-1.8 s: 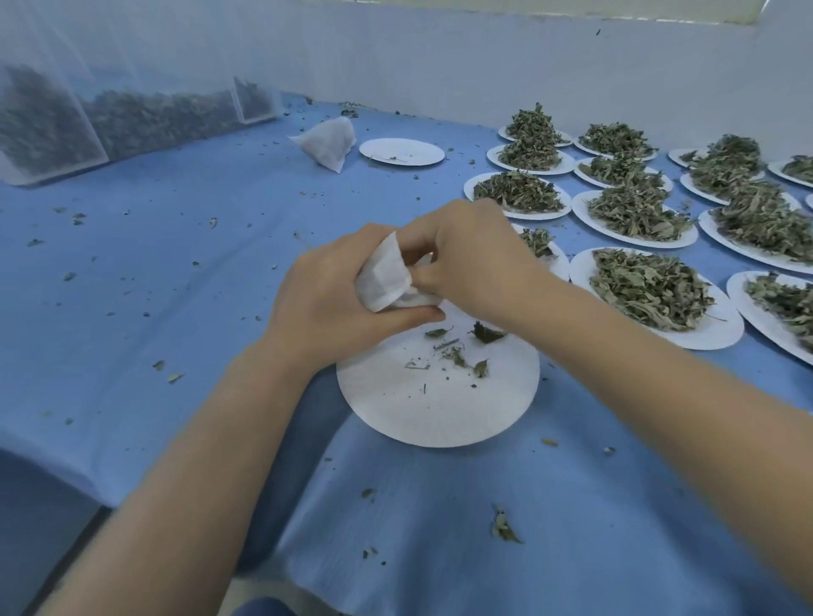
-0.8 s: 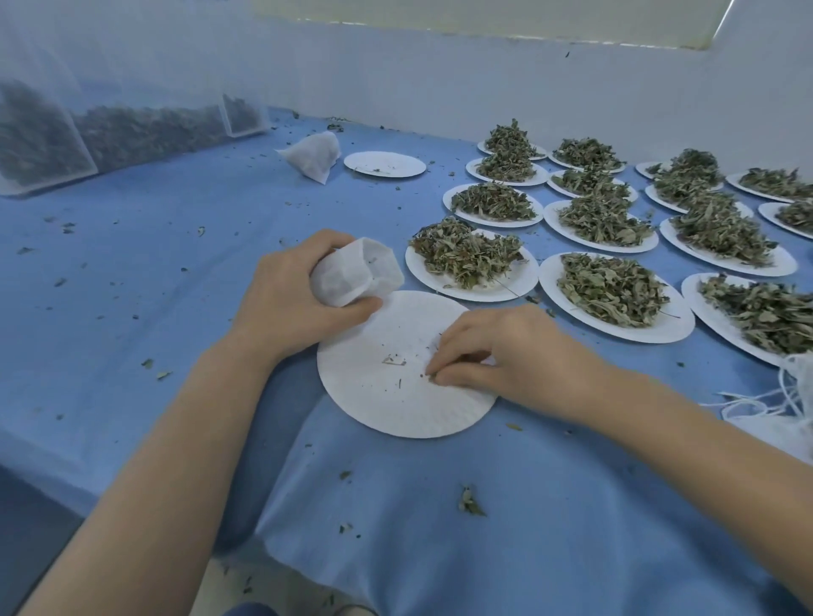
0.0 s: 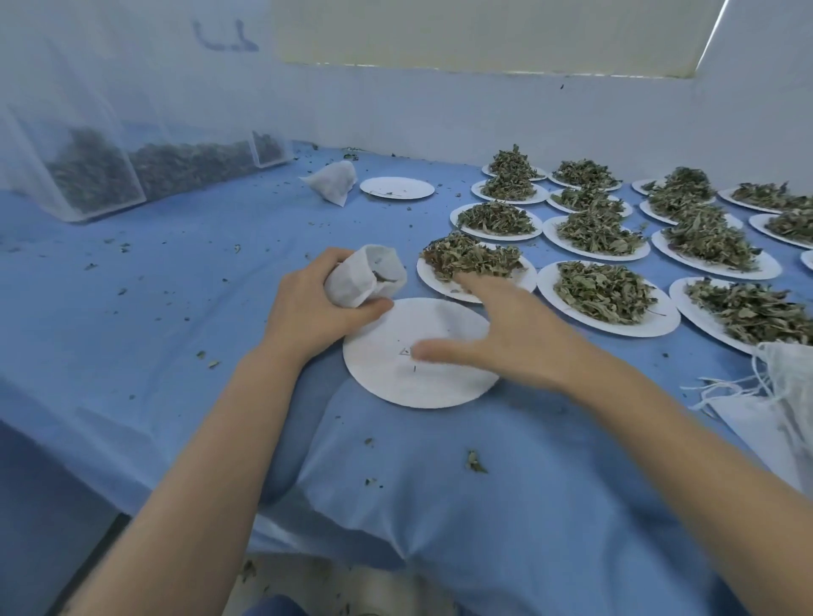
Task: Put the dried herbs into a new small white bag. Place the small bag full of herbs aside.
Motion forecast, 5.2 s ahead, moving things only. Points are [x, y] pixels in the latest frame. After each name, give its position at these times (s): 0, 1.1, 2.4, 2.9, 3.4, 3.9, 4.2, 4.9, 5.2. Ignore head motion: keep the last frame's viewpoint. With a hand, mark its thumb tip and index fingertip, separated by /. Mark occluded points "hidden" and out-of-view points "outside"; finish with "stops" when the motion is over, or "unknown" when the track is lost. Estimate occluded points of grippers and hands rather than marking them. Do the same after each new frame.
small white bag: [365, 277] [336, 162] [348, 173] stops
white paper plate: [422, 352] [417, 154] [401, 184] stops
small white bag: hidden hidden hidden outside outside outside outside [731, 167] [703, 175]
left hand: [388, 302]/[367, 266] [343, 164]/[310, 148] [461, 151]/[459, 132] outside outside outside outside [733, 114]/[733, 112] [695, 135]/[701, 134]
right hand: [409, 354]/[446, 275] [382, 161]/[447, 130] [483, 148]/[535, 114] outside outside outside outside [722, 141]/[755, 187] [669, 162]/[740, 204]

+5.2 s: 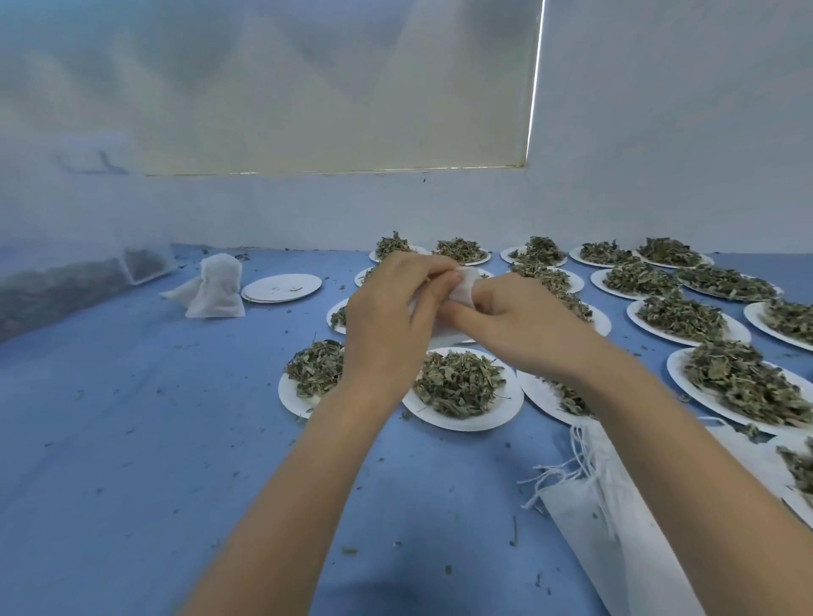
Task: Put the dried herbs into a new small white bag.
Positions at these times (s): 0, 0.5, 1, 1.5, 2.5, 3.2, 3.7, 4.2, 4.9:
small white bag: [452, 311] [435, 329] [415, 335] [368, 326] [301, 369] [285, 352] [276, 361] [293, 356] [313, 361]
left hand: [447, 273]/[455, 269] [434, 283]/[442, 279] [411, 278]/[421, 275] [353, 284]/[363, 277] [286, 403]/[294, 343] [276, 361]/[285, 326] [279, 374]/[278, 336] [306, 371]/[294, 330] [323, 375]/[317, 336]
right hand: [437, 293]/[488, 332] [426, 301]/[469, 328] [410, 286]/[436, 325] [378, 281]/[380, 305] [314, 308]/[290, 346] [315, 383]/[314, 357] [324, 333]/[324, 326] [300, 348]/[290, 332] [324, 348]/[313, 317]

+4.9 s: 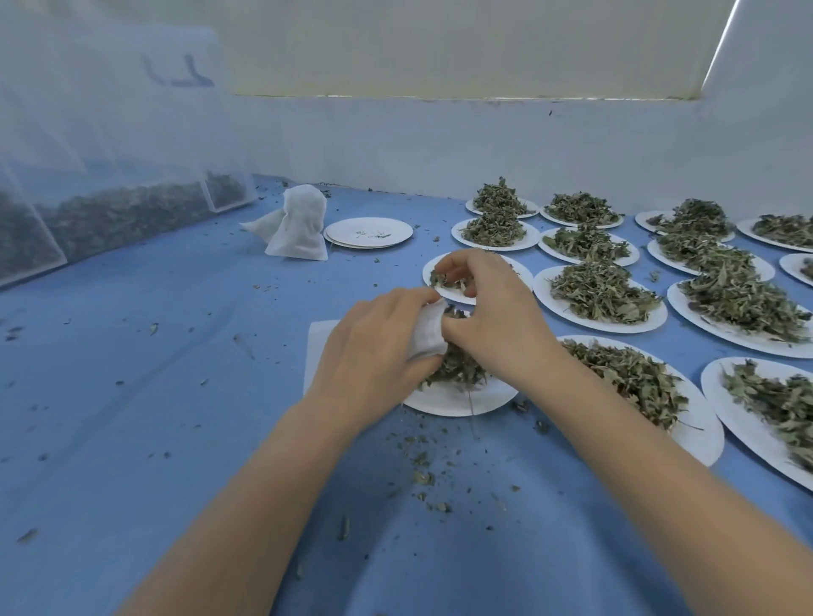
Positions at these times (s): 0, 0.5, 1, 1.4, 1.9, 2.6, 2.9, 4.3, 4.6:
small white bag: [424, 333] [398, 315] [408, 334] [400, 329] [406, 333] [374, 324] [365, 322] [410, 322] [413, 333]
pile of dried herbs: [455, 361] [444, 343] [443, 367] [443, 367] [443, 367] [443, 367] [427, 349] [458, 368] [458, 368]
left hand: [433, 352]/[430, 300] [415, 323]/[399, 275] [429, 345]/[420, 297] [418, 347]/[427, 299] [412, 349]/[427, 291] [365, 349]/[370, 298] [357, 345]/[358, 296] [414, 351]/[397, 292] [425, 348]/[407, 298]
right hand: [440, 317]/[429, 274] [425, 306]/[417, 270] [421, 320]/[412, 328] [403, 330]/[385, 318] [423, 321]/[394, 325] [427, 301]/[424, 288] [417, 365]/[422, 311] [423, 317]/[406, 294] [418, 332]/[399, 322]

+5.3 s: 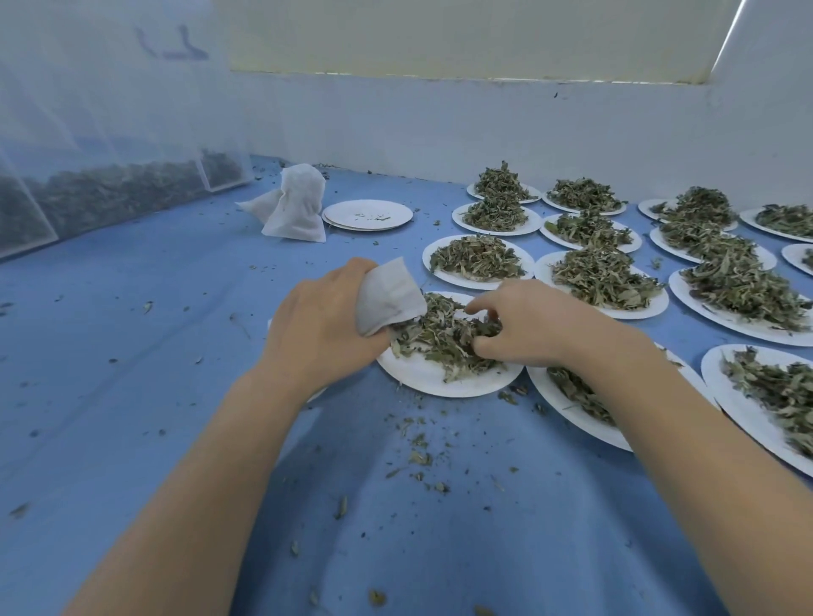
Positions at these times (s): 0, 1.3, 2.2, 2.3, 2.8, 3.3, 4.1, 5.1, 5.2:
small white bag: [384, 298] [415, 304] [389, 296] [386, 296] [381, 294] [405, 303] [396, 291] [416, 314] [418, 321]
pile of dried herbs: [447, 335] [453, 343] [453, 343] [453, 343] [444, 333] [449, 296] [440, 302] [456, 365] [456, 365]
left hand: [398, 324]/[379, 271] [413, 334]/[407, 274] [401, 321]/[382, 262] [399, 319]/[376, 265] [393, 316]/[373, 265] [422, 328]/[405, 276] [423, 314]/[403, 271] [445, 332]/[424, 297] [448, 344]/[427, 290]
right hand: [466, 336]/[458, 299] [445, 290]/[421, 287] [459, 276]/[430, 282] [441, 317]/[439, 312] [448, 299]/[443, 300] [448, 243]/[444, 233] [445, 280]/[411, 262] [409, 326]/[410, 342] [393, 335]/[419, 354]

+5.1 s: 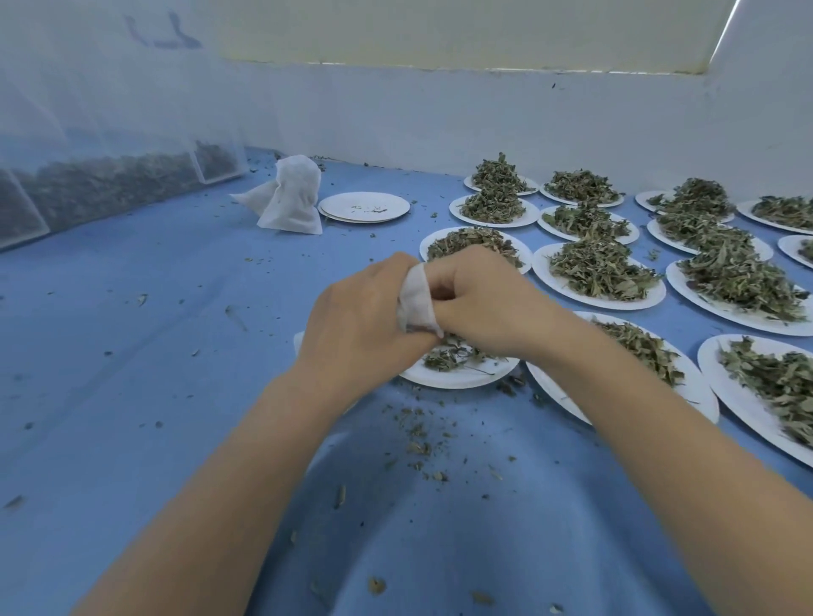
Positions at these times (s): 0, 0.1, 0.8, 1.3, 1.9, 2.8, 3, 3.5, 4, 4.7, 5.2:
small white bag: [414, 305] [416, 312] [354, 283] [352, 281] [374, 292] [392, 283] [391, 278] [381, 277] [395, 299] [403, 297] [393, 287]
pile of dried herbs: [452, 353] [452, 353] [426, 322] [435, 330] [422, 265] [439, 262] [440, 257] [431, 255] [423, 278] [443, 342] [443, 342]
left hand: [443, 323]/[421, 288] [446, 334]/[424, 280] [342, 311]/[334, 269] [341, 312]/[332, 269] [378, 319]/[366, 273] [426, 304]/[400, 257] [424, 297]/[406, 244] [420, 296]/[397, 253] [442, 317]/[415, 258] [441, 308]/[414, 288] [420, 312]/[402, 257]
right hand: [406, 317]/[408, 332] [390, 326]/[417, 344] [425, 342]/[422, 291] [420, 314]/[422, 299] [427, 257]/[421, 241] [418, 274]/[411, 246] [412, 268]/[405, 252] [426, 261]/[421, 244] [411, 290]/[380, 274] [424, 288]/[415, 279] [415, 292]/[407, 262]

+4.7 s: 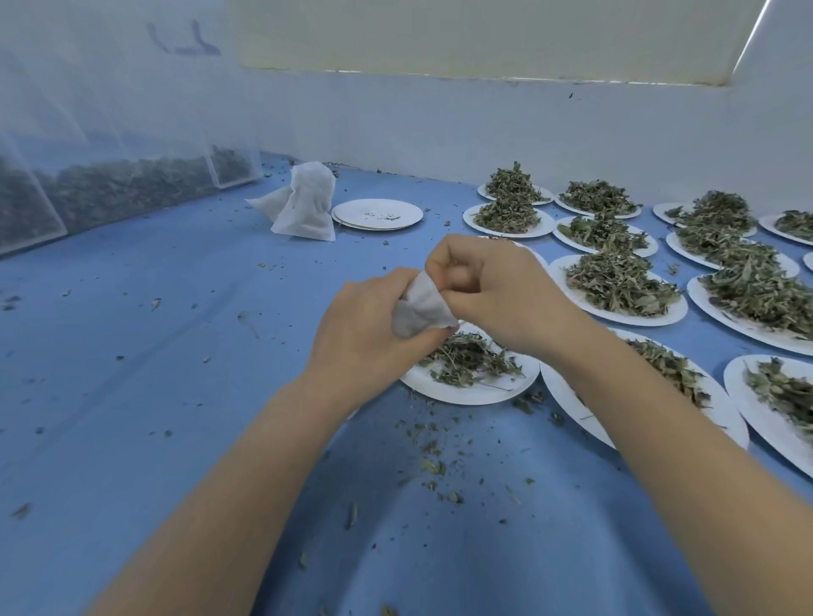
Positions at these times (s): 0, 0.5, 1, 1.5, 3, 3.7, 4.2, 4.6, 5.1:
small white bag: [419, 309] [409, 298] [429, 319] [389, 301] [393, 293] [400, 304] [405, 305] [405, 314] [388, 305]
left hand: [457, 320]/[430, 299] [436, 324]/[418, 268] [427, 343]/[427, 298] [401, 330]/[384, 269] [409, 322]/[400, 285] [407, 332]/[407, 284] [419, 331]/[415, 277] [446, 331]/[421, 293] [416, 326]/[388, 280]
right hand: [440, 300]/[433, 291] [431, 304]/[423, 273] [436, 324]/[434, 342] [454, 345]/[456, 312] [425, 299]/[400, 268] [421, 288]/[403, 278] [425, 291]/[410, 275] [413, 312]/[385, 299] [468, 284]/[446, 291]

